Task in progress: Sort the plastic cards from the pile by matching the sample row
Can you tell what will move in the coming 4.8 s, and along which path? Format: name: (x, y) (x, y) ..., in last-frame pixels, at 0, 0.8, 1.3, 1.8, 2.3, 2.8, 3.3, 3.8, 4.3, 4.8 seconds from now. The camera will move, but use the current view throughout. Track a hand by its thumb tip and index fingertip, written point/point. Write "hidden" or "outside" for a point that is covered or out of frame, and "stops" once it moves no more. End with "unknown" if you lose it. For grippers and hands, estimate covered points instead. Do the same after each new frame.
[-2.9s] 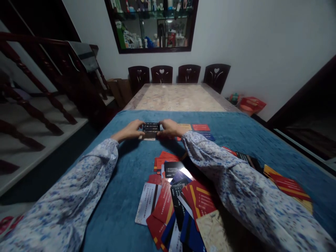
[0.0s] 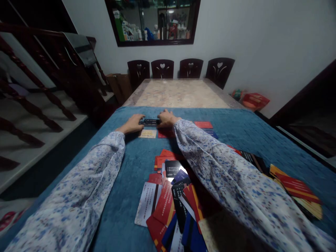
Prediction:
red plastic card: (168, 153) (168, 153) (168, 153) (168, 153) (168, 153) (167, 154) (166, 149) (166, 146) stops
left hand: (143, 126)/(146, 118) (148, 133)/(150, 135) (162, 147)/(164, 149) (164, 151)/(165, 151) (164, 153)/(164, 151) (162, 149)/(162, 151) (160, 141)/(161, 144) (159, 141)/(162, 141) (164, 153)/(165, 144) (165, 153)/(163, 143)
right hand: (158, 131)/(159, 122) (163, 129)/(164, 128) (172, 140)/(171, 141) (173, 152)/(172, 151) (174, 153)/(170, 152) (174, 154)/(170, 151) (173, 153)/(170, 150) (174, 142)/(171, 141) (179, 141)/(172, 141) (176, 153)/(171, 142)

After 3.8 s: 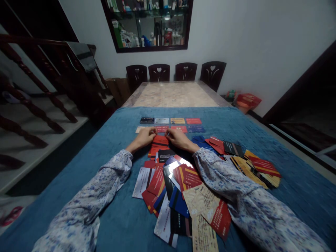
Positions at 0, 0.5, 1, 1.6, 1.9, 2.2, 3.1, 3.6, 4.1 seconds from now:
left hand: (154, 135)/(156, 136) (159, 145)/(159, 138) (160, 146)/(158, 137) (159, 146)/(159, 138) (160, 145)/(159, 141) (161, 145)/(160, 142) (159, 138)/(159, 141) (154, 138)/(159, 138) (154, 138)/(159, 137)
right hand: (167, 136)/(165, 136) (172, 136)/(166, 136) (169, 145)/(166, 137) (170, 146)/(168, 140) (171, 146)/(171, 144) (169, 146)/(170, 143) (170, 137)/(169, 139) (172, 136)/(170, 138) (174, 137)/(168, 131)

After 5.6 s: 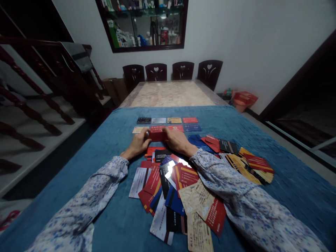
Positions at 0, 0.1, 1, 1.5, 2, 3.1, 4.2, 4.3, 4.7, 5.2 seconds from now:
red plastic card: (157, 137) (157, 137) (160, 130) (172, 124) (185, 120) (189, 118) stops
left hand: (150, 140)/(151, 134) (150, 139)/(150, 134) (153, 137)/(155, 127) (165, 131)/(167, 122) (177, 126)/(179, 120) (184, 122)/(184, 121) stops
right hand: (167, 139)/(163, 131) (167, 138)/(162, 129) (170, 129)/(166, 126) (182, 126)/(178, 122) (192, 124)/(187, 119) (195, 121)/(192, 120) (196, 121)/(193, 122) stops

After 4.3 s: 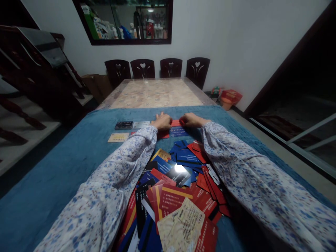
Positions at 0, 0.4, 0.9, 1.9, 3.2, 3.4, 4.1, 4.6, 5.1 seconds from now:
left hand: (169, 127)/(170, 127) (170, 127)/(171, 127) (170, 127)/(172, 127) (171, 132)/(174, 129) (180, 165)/(184, 155) (180, 166)/(184, 155) (181, 166)/(185, 158) (178, 168)/(179, 166) (177, 167)/(177, 170)
right hand: (183, 124)/(180, 125) (184, 124)/(181, 126) (184, 124)/(182, 126) (190, 129)/(184, 128) (190, 157)/(185, 152) (191, 162)/(185, 156) (190, 166)/(183, 159) (191, 168)/(186, 160) (194, 169)/(187, 165)

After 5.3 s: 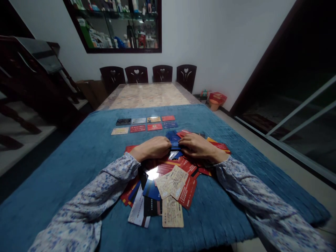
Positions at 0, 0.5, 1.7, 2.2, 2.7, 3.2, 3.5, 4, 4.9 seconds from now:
blue plastic card: (175, 144) (175, 142) (175, 137) (174, 136) (175, 135) (175, 135) (175, 134) (173, 125) (171, 124)
left hand: (168, 149)/(167, 153) (166, 142)/(171, 145) (164, 140)/(174, 135) (162, 139)/(172, 134) (163, 138)/(171, 133) (163, 138)/(172, 130) (164, 138)/(171, 128) (166, 132)/(170, 124) (166, 128)/(166, 125)
right hand: (182, 150)/(177, 148) (182, 142)/(178, 144) (183, 140)/(175, 134) (183, 142)/(174, 132) (182, 140)/(177, 131) (182, 139)/(176, 131) (182, 138)/(176, 127) (182, 129)/(176, 122) (178, 127)/(175, 124)

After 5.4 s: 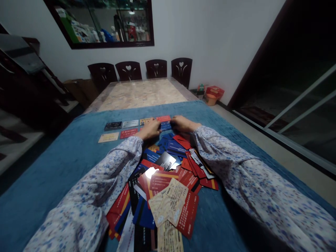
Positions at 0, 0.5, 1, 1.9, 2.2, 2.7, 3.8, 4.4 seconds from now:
left hand: (160, 131)/(160, 129) (160, 131)/(161, 129) (160, 131)/(162, 129) (160, 131)/(162, 128) (162, 131)/(165, 127) (170, 133)/(175, 128) (191, 146)/(199, 144) (188, 143)/(188, 144)
right hand: (174, 128)/(170, 126) (175, 128)/(171, 128) (174, 127)/(170, 128) (180, 128)/(175, 128) (184, 127)/(181, 129) (193, 129)/(191, 132) (204, 139)/(193, 139) (198, 139)/(194, 140)

